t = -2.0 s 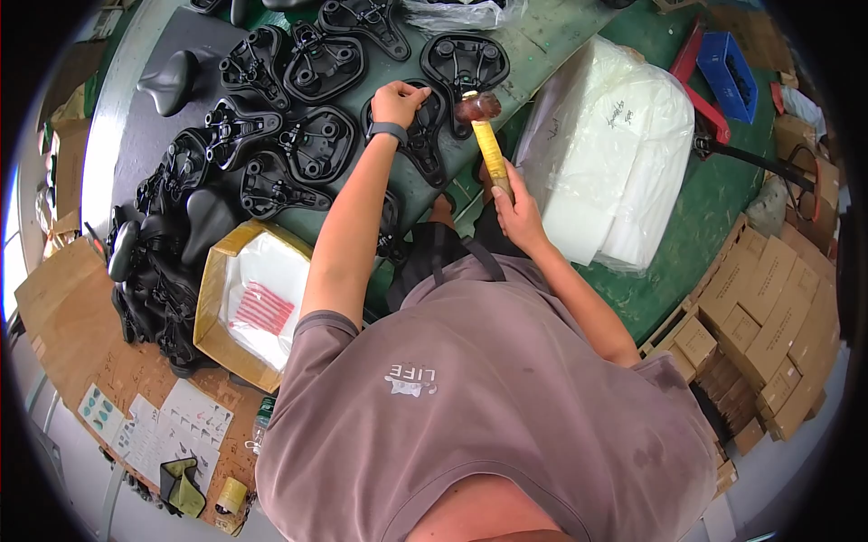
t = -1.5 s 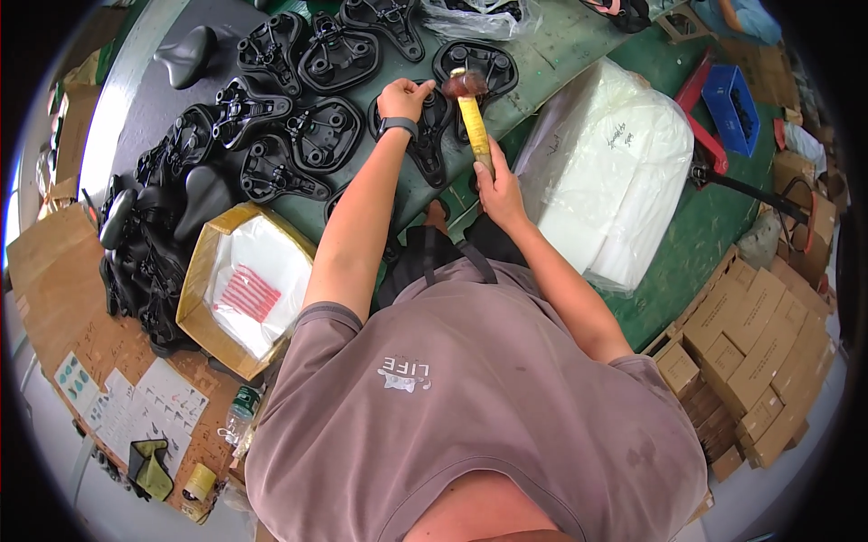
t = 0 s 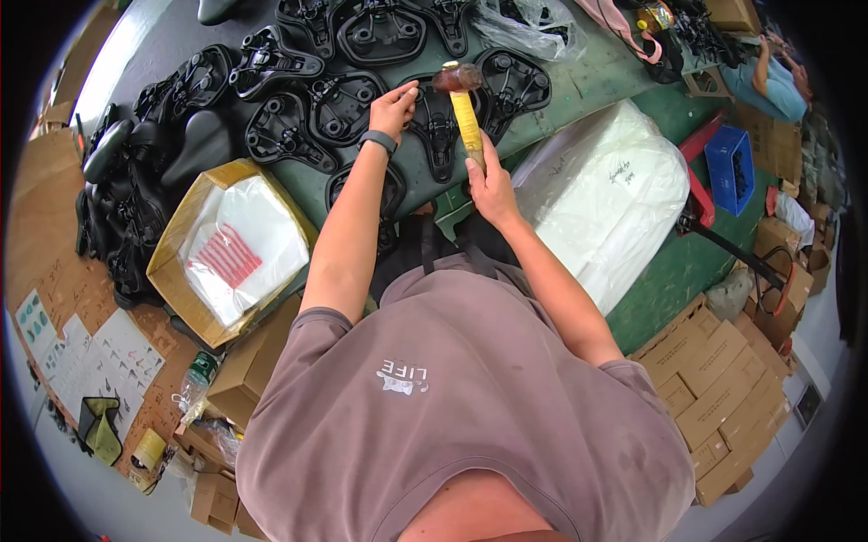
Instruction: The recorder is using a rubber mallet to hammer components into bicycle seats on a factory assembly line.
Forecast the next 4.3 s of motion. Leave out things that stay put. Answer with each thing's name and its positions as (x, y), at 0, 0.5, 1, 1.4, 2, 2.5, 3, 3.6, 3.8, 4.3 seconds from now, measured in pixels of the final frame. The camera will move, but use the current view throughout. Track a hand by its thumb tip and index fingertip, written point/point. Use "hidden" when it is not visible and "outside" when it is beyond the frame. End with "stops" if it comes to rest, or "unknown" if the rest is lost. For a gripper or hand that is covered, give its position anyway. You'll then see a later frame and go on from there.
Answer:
yellow-handled mallet: (464, 111) (438, 111) (453, 153) (447, 161) (405, 202) (411, 169) (382, 187) (376, 182) (401, 155) (401, 145)
handful of small black plugs: hidden hidden hidden hidden (342, 249) hidden hidden (311, 251) (304, 220) hidden
left hand: (414, 89)/(415, 83) (364, 144)/(372, 140) (382, 188)/(376, 179) (392, 178)/(377, 166) (327, 245)/(330, 232) (334, 197)/(331, 191) (338, 189)/(334, 179) (297, 246)/(294, 237) (289, 217)/(283, 208) (327, 131)/(334, 136)
right hand: (470, 159)/(481, 129) (454, 156)/(466, 124) (464, 201)/(471, 169) (459, 209)/(464, 176) (447, 225)/(434, 199) (440, 213)/(437, 177) (413, 227)/(409, 193) (397, 226)/(399, 192) (410, 202)/(415, 173) (411, 193)/(417, 163)

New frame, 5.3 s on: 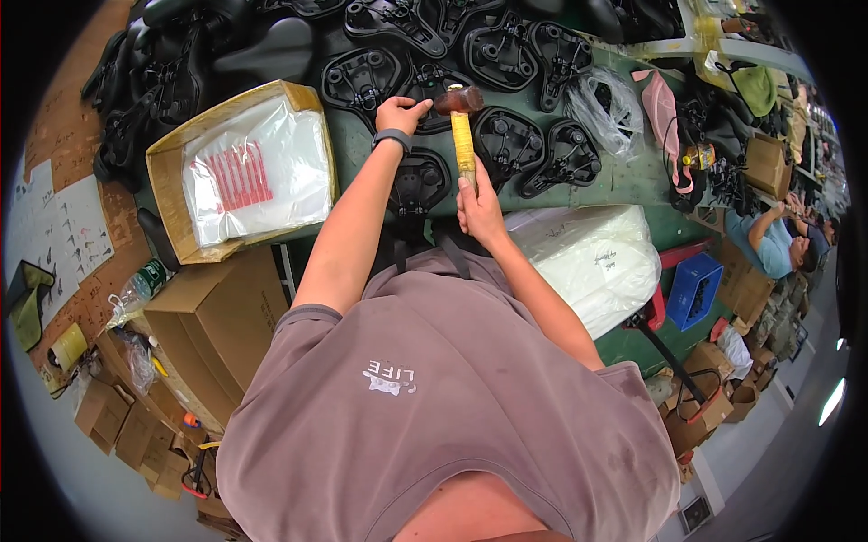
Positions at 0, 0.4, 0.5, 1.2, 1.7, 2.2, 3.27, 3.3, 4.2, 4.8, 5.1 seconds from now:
yellow-handled mallet: (461, 133) (473, 122) (445, 136) (526, 149) (508, 146) (484, 126) (421, 81) (417, 75) (430, 79) (357, 47) (354, 78)
left hand: (427, 101)/(409, 103) (386, 92)/(398, 100) (374, 105)/(380, 105) (453, 88)/(466, 86) (452, 100)/(464, 94) (388, 135)/(396, 135) (381, 66)/(375, 51) (380, 67)/(372, 50) (337, 67)/(328, 65) (334, 75)/(321, 70) (344, 110)/(326, 100)
right hand: (459, 180)/(470, 154) (458, 174)/(481, 137) (452, 178)/(467, 144) (510, 190)/(522, 171) (496, 191)/(509, 171) (484, 165)/(502, 145) (425, 132)/(441, 105) (422, 126)/(438, 98) (442, 128)/(453, 93) (384, 96)/(383, 50) (384, 104)/(380, 68)

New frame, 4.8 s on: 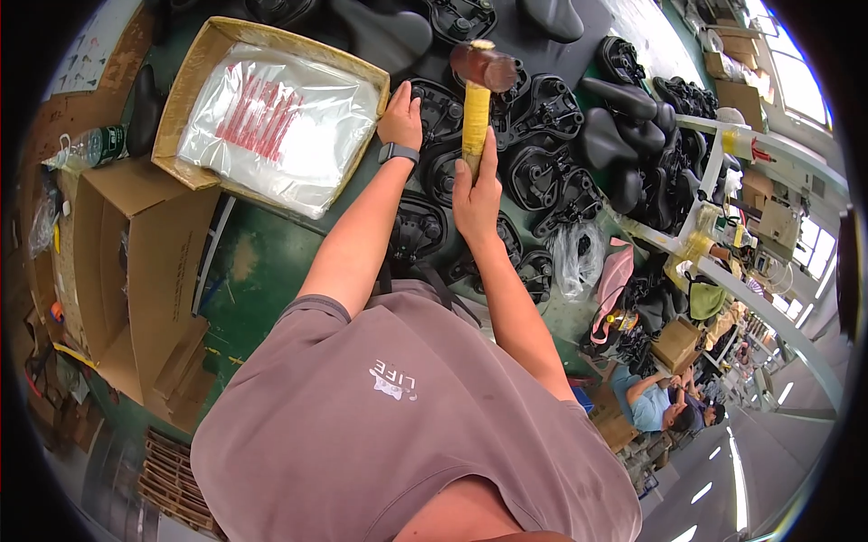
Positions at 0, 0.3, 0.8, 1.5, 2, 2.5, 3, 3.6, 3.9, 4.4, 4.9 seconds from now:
yellow-handled mallet: (476, 108) (436, 119) (469, 143) (536, 246) (521, 214) outside (552, 218) (571, 254) (542, 8) (590, 188) (547, 249)
black bicycle saddle: (534, 275) (534, 275) (534, 275) (534, 275) (534, 275) (534, 275) (534, 275) (523, 253) (447, 41) hidden hidden
black bicycle saddle: (499, 244) (499, 244) (499, 244) (499, 244) (482, 261) outside hidden hidden hidden hidden hidden
black bicycle saddle: (414, 232) (414, 232) (414, 232) (414, 232) (414, 232) (414, 232) (402, 224) (421, 220) outside hidden hidden
black bicycle saddle: (448, 173) (448, 173) (448, 173) (448, 173) (448, 173) (448, 173) (448, 173) (448, 173) (448, 173) (448, 173) (473, 172)
black bicycle saddle: (431, 117) (426, 118) (424, 115) (423, 116) (428, 127) outside hidden hidden hidden hidden hidden
left hand: (415, 97)/(408, 82) (399, 133)/(391, 111) (412, 161)/(401, 122) (420, 155)/(409, 125) (444, 141)/(420, 135) outside (386, 234)/(372, 217) (411, 237)/(401, 226) (240, 6)/(242, 7) (445, 167)/(445, 147) (465, 154)/(445, 144)
right hand: (460, 163)/(493, 129) (442, 159)/(462, 128) (461, 185)/(488, 158) (493, 262)/(495, 268) (487, 235)/(492, 241) (473, 32)/(480, 20) (505, 236)/(513, 238) (535, 252)/(538, 253) (463, 56)/(462, 69) (538, 194)/(544, 189) (513, 253)/(514, 253)

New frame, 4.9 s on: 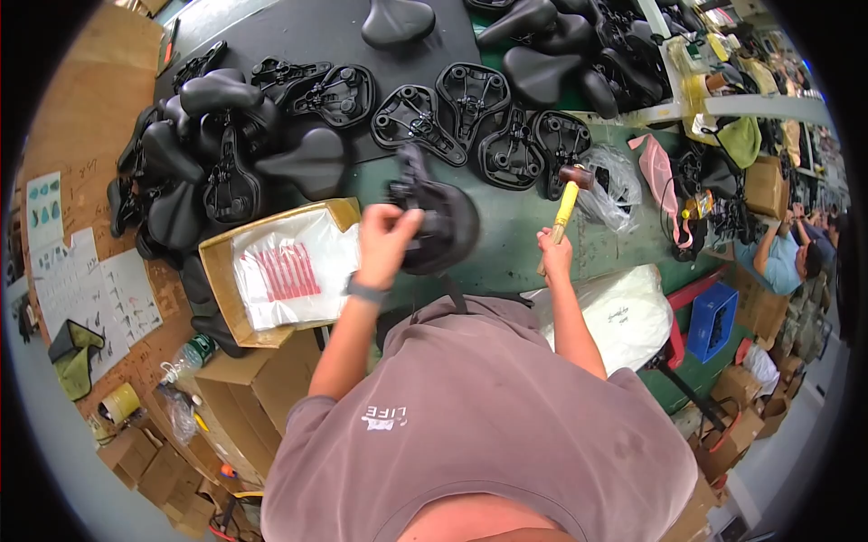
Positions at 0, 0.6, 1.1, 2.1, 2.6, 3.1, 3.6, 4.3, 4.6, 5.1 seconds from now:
yellow-handled mallet: (567, 205) (492, 133) (535, 158) (551, 58) (457, 112) (512, 165) (507, 173) (506, 194) (482, 215) (476, 220)
black bicycle saddle: (415, 122) (418, 130) (412, 181) (404, 236) stops
black bicycle saddle: (510, 153) (511, 157) (496, 264) stops
black bicycle saddle: (472, 96) (472, 96) (472, 96) (468, 89) (400, 122) (405, 130) stops
black bicycle saddle: (538, 72) (538, 72) (538, 72) (525, 70) (512, 108) (509, 139) stops
black bicycle saddle: hidden hidden hidden hidden hidden hidden (705, 108) (704, 192) (622, 180) (569, 149)
left hand: (412, 213)/(396, 216) (423, 150)/(404, 128) (439, 194)/(418, 194) (482, 105)/(457, 79) (406, 134)/(373, 107) (520, 171)/(505, 152) (515, 187)/(501, 167) (517, 203)/(499, 193) (497, 218)/(482, 214) (471, 204)/(476, 201)
right hand: (540, 231)/(544, 228) (500, 175)/(510, 159) (542, 204)/(550, 187) (534, 85)/(545, 86) (494, 135)/(495, 126) (530, 219)/(541, 201) (702, 133)/(719, 129) (709, 203)/(717, 205) (611, 204)/(639, 173) (562, 182)/(552, 157)

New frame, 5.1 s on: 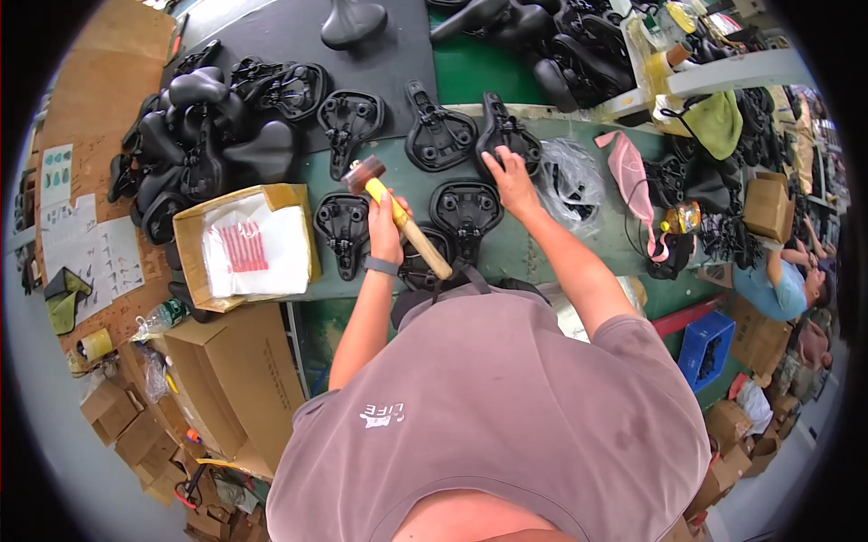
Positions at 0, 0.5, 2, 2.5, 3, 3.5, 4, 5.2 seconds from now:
yellow-handled mallet: (391, 207) (569, 195) (602, 262) (601, 260) (601, 264) (605, 263) (617, 264) (504, 292)
handful of small black plugs: hidden hidden hidden hidden hidden hidden (546, 208) (418, 259)
left hand: (384, 191)/(394, 190) (503, 142)/(502, 141) (442, 96)/(437, 75) (502, 157)/(515, 128) (561, 209)/(558, 202) (574, 184)/(569, 181) (547, 190)/(555, 197) (414, 242)/(427, 242)
right hand: (503, 178)/(487, 149) (551, 227)/(554, 217) (584, 266)/(588, 271) (584, 267)/(588, 272) (586, 271)/(589, 271) (590, 271)/(592, 269) (601, 272)/(604, 270) (487, 319)/(495, 309)

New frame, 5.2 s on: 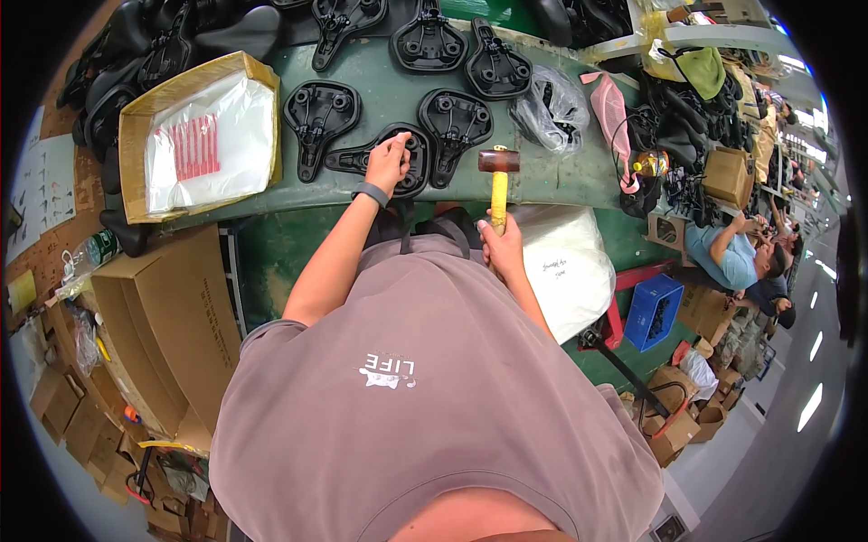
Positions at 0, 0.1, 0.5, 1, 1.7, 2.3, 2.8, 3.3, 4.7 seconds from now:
yellow-handled mallet: (499, 194) (494, 193) (491, 199) (508, 193) (521, 201) (517, 191) (474, 187) (465, 151) (445, 189)
left hand: (403, 133)/(415, 138) (408, 135)/(415, 137) (406, 136)/(411, 133) (412, 168)/(403, 168) (413, 171)/(407, 171) (420, 155)/(416, 153) (411, 148)/(409, 143) (387, 153)/(387, 152) (405, 186)/(403, 182)
right hand: (481, 222)/(488, 214) (475, 222)/(483, 213) (472, 228)/(479, 219) (489, 220)/(495, 213) (502, 222)/(506, 214) (497, 213)/(502, 208) (458, 217)/(467, 208) (454, 191)/(474, 154) (458, 227)/(462, 194)

